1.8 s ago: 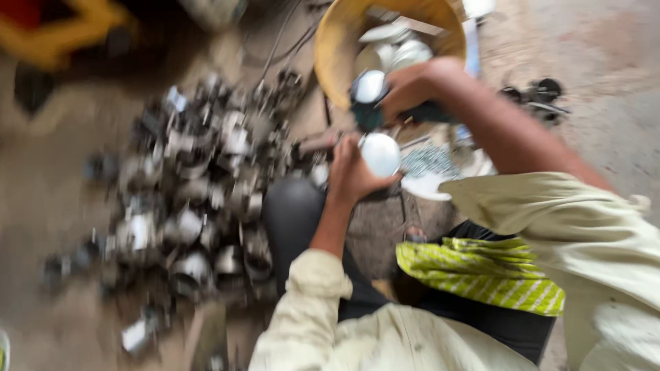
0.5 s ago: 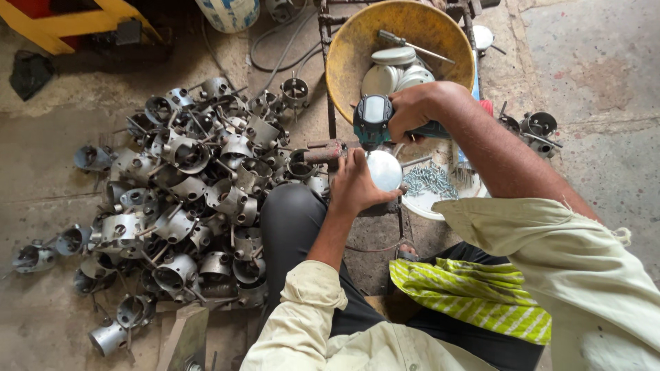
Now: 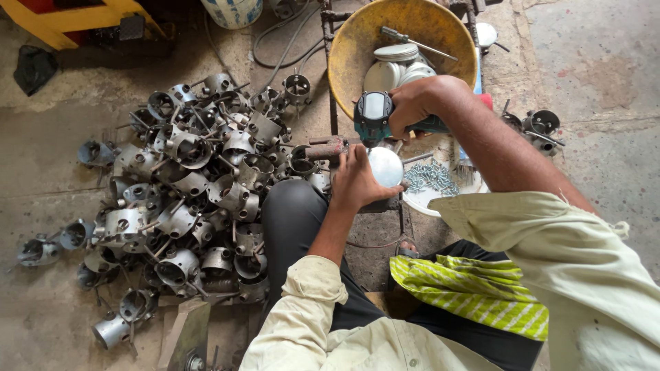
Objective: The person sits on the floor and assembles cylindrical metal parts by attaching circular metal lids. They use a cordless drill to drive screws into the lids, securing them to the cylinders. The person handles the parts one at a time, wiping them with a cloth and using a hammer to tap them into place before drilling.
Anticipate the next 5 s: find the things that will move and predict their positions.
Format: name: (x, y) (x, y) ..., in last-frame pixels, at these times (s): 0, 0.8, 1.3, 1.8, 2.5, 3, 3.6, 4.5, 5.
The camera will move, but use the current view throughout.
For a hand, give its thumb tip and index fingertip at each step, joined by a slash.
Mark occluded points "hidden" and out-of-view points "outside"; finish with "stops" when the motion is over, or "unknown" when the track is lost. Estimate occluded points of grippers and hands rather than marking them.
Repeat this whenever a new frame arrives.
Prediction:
teal cordless drill: (384, 117) (574, 176) (574, 167) (547, 178) (447, 229) (440, 242) (495, 221) (479, 221) (465, 226)
small silver screw: hidden hidden hidden (434, 184) (397, 177) (396, 185) (460, 147) (435, 158) (419, 173)
left hand: (400, 189)/(363, 152) (426, 203)/(436, 189) (434, 186)/(435, 187) (433, 195)/(435, 182) (384, 173)/(387, 172) (391, 177)/(396, 178) (378, 200)/(355, 147) (375, 195)/(371, 154) (376, 195)/(377, 150)
right hand: (408, 139)/(402, 135) (547, 185)/(536, 171) (545, 180)/(539, 164) (517, 194)/(519, 176) (435, 253)/(423, 225) (420, 258)/(427, 220) (474, 234)/(461, 214) (459, 240)/(455, 216) (442, 247)/(444, 221)

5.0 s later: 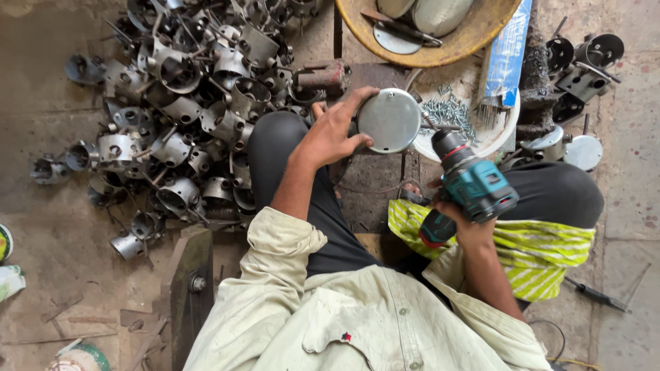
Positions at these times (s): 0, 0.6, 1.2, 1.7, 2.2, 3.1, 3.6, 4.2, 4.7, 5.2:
teal cordless drill: (470, 185) (433, 202) (435, 183) (449, 170) (484, 154) (471, 181) (454, 188) (451, 184) (442, 163) (436, 156)
metal cylinder with round lid: (389, 121) (386, 121) (385, 122) (387, 117) (382, 106) (392, 117) stops
small silver screw: (425, 120) (384, 154) (381, 156) (387, 151) (393, 151) (404, 150) (394, 159) (394, 155) (390, 152) hidden
left hand: (371, 145)/(374, 91) (366, 135)/(376, 91) (363, 131)/(378, 92) (365, 124)/(377, 87) (378, 147)/(380, 101) (383, 158)/(390, 115) (382, 162)/(394, 121) stops
right hand: (440, 207)/(447, 178) (425, 227)/(434, 178) (441, 210)/(432, 161) (455, 200)/(441, 152) (478, 194)/(466, 163) (473, 216)/(463, 163) (460, 219)/(452, 164) (458, 215)/(444, 161) (450, 196)/(441, 149) (452, 185)/(435, 137)

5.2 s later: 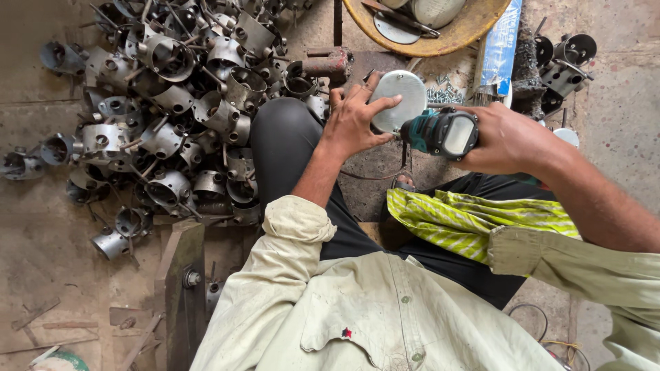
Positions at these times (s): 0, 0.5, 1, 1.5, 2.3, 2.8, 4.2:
teal cordless drill: (443, 133) (432, 87) (428, 86) (424, 89) (423, 93) (423, 94) (462, 57)
metal cylinder with round lid: (398, 101) (388, 95) stops
left hand: (389, 141)/(398, 100) (387, 132)/(387, 92) (387, 131)/(384, 92) (385, 129)/(384, 93) (385, 127)/(384, 89) (384, 129)/(383, 91) (407, 107)/(367, 62)
right hand: (459, 161)/(442, 116) (451, 119)/(441, 97) (448, 112)/(444, 97) (446, 111)/(446, 93) (448, 116)/(434, 94) (446, 117)/(428, 88) (435, 84)/(444, 48)

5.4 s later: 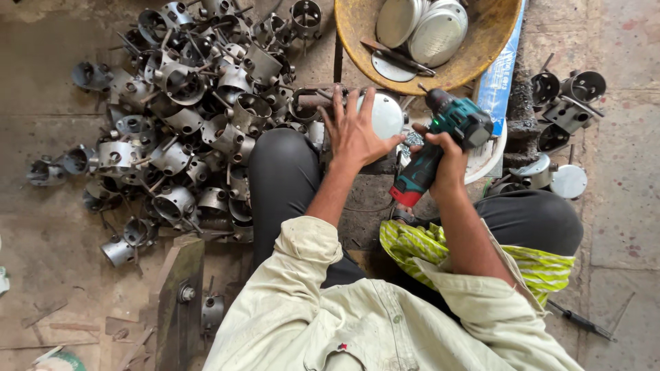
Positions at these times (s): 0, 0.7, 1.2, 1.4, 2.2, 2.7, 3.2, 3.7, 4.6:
teal cordless drill: (452, 129) (440, 145) (437, 139) (460, 136) (462, 117) (443, 87) (427, 73) (430, 75) (426, 86)
left hand: (401, 141)/(368, 87) (397, 130)/(364, 85) (395, 126)/(357, 86) (394, 143)/(372, 89) (393, 157)/(388, 99) (391, 161)/(387, 102) stops
right hand: (432, 139)/(430, 124) (417, 156)/(417, 143) (416, 154)/(420, 144) (440, 164)/(444, 135) (461, 148)/(446, 125) (456, 117)/(452, 104) (448, 108)/(443, 98) (451, 106)/(448, 97) (442, 112)/(439, 79)

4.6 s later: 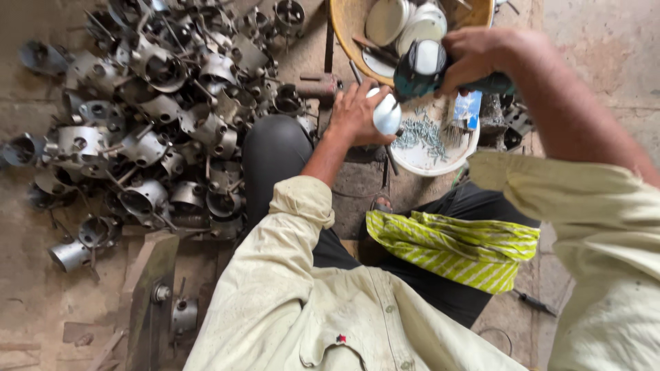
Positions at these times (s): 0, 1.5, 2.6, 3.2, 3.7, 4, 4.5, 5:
teal cordless drill: (431, 70) (454, 137) (423, 112) (420, 111) (426, 123) (483, 209) (449, 317) (447, 308)
metal cylinder with round lid: (382, 111) (372, 116) (373, 121) (371, 121) (374, 124) (378, 121) (427, 121) outside
left hand: (389, 144)/(387, 88) (384, 142)/(352, 92) (378, 151)/(350, 95) (378, 151)/(351, 95) (376, 153)/(355, 96) (374, 149)/(349, 95) (400, 151)/(381, 98) (534, 220)/(553, 151)
right hand: (447, 95)/(442, 64) (449, 173)/(441, 142) (446, 137)/(434, 114) (444, 137)/(431, 111) (454, 147)/(433, 113) (501, 244)/(494, 188) (476, 330)/(452, 288) (608, 236)/(623, 195)

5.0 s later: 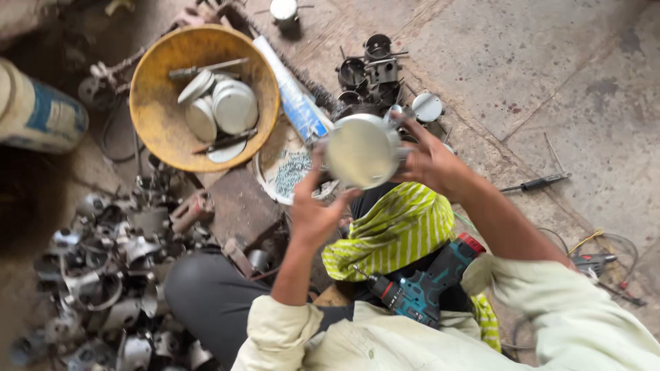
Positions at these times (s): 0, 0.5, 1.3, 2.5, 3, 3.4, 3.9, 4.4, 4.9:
metal cylinder with round lid: (361, 151) (444, 136) hidden (373, 87) stops
open perforated metal cylinder: hidden hidden hidden (163, 333) (104, 340) (150, 240) (190, 216) (253, 213) (223, 219)
green striped cloth: (397, 235) (397, 235) (397, 235) (397, 235) (375, 223) (394, 209) (395, 213) (342, 210) (374, 213)
left hand: (360, 193)/(322, 143) (243, 223)/(212, 193) (179, 349)/(151, 359) (156, 335)/(157, 340) outside (131, 255)/(138, 250) (160, 238)/(161, 226) (224, 215)/(231, 211) (213, 222)/(216, 219)
right hand: (407, 161)/(403, 116) (447, 125)/(470, 110) unknown

